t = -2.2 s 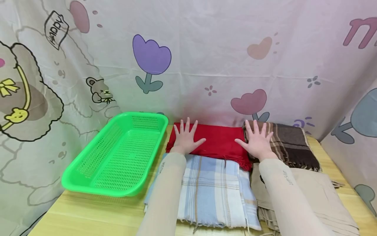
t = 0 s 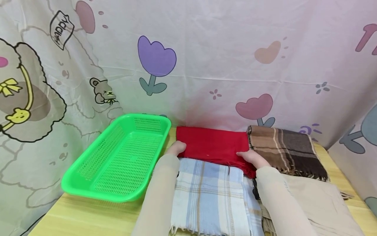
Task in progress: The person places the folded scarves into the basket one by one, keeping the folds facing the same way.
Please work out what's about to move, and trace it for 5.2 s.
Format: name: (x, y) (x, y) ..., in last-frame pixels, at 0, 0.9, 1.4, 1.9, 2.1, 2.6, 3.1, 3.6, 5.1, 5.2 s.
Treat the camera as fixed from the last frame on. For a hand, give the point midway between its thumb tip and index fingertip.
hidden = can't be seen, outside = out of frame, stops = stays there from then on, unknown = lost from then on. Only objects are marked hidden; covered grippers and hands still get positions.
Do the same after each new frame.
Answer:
red scarf: (212, 146) (215, 146) (220, 147) (219, 143) (219, 140) (227, 161) (220, 165) (218, 164) (210, 173) (210, 173)
left hand: (179, 147) (180, 139) (183, 127) (184, 118) (182, 114) (198, 152) (199, 145) (190, 156) (177, 168) (179, 167)
right hand: (241, 153) (237, 144) (242, 136) (244, 125) (246, 119) (249, 145) (255, 158) (244, 166) (236, 148) (236, 155)

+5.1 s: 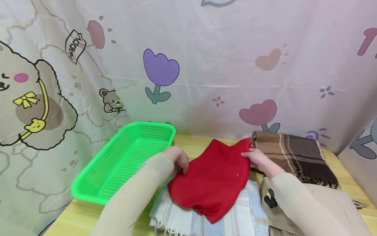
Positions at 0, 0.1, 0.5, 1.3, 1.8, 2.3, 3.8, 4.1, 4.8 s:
red scarf: (213, 178) (214, 179) (216, 179) (206, 171) (207, 169) (210, 157) (215, 178) stops
left hand: (181, 174) (183, 172) (196, 160) (183, 163) (183, 163) (187, 149) (183, 174) (187, 160) (193, 160)
right hand: (240, 154) (240, 160) (240, 169) (228, 166) (216, 166) (225, 150) (236, 177) (237, 166) (231, 154)

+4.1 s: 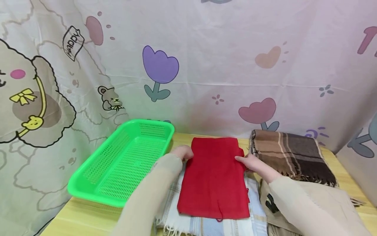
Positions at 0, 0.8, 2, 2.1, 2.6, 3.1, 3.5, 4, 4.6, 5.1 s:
red scarf: (214, 176) (214, 177) (214, 176) (214, 177) (215, 173) (216, 164) (218, 167) (219, 163) (205, 148) (168, 134)
left hand: (186, 159) (192, 158) (190, 160) (190, 159) (191, 153) (192, 137) (193, 140) (192, 136) (179, 122) (146, 104)
right hand: (236, 164) (230, 153) (231, 165) (229, 162) (227, 150) (231, 139) (233, 143) (234, 139) (223, 122) (186, 106)

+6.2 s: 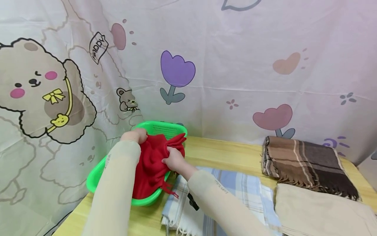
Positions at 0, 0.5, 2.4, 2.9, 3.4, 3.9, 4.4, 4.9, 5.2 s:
red scarf: (153, 162) (162, 166) (160, 161) (160, 161) (154, 168) stops
blue and white plaid scarf: (231, 193) (231, 193) (231, 193) (231, 193) (231, 193) (231, 193) (231, 193) (237, 208) (239, 208)
left hand: (139, 139) (148, 143) unknown
right hand: (157, 156) (169, 158) (158, 200) (153, 201) (159, 175) (215, 156) (242, 164) (252, 182) (252, 184)

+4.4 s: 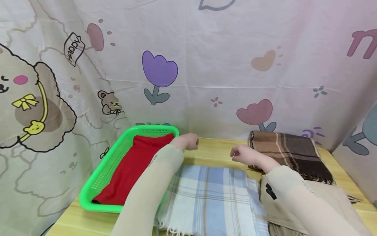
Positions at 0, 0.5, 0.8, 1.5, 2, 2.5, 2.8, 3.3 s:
blue and white plaid scarf: (209, 201) (212, 202) (213, 202) (220, 191) (218, 186) (218, 187) (218, 185) (216, 182)
left hand: (193, 147) (196, 172) (197, 177) (194, 170) (194, 168) (194, 168) stops
right hand: (228, 160) (238, 176) (238, 179) (237, 160) (240, 161) (241, 211) (236, 198) (235, 176)

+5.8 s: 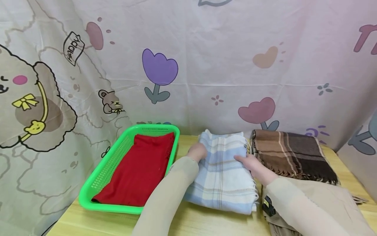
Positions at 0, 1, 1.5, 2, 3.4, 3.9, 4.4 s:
blue and white plaid scarf: (221, 172) (222, 163) (214, 156) (195, 150) (127, 168) (132, 169) (134, 169)
right hand: (237, 157) (237, 147) (231, 139) (212, 133) (134, 155) (145, 158) (134, 174)

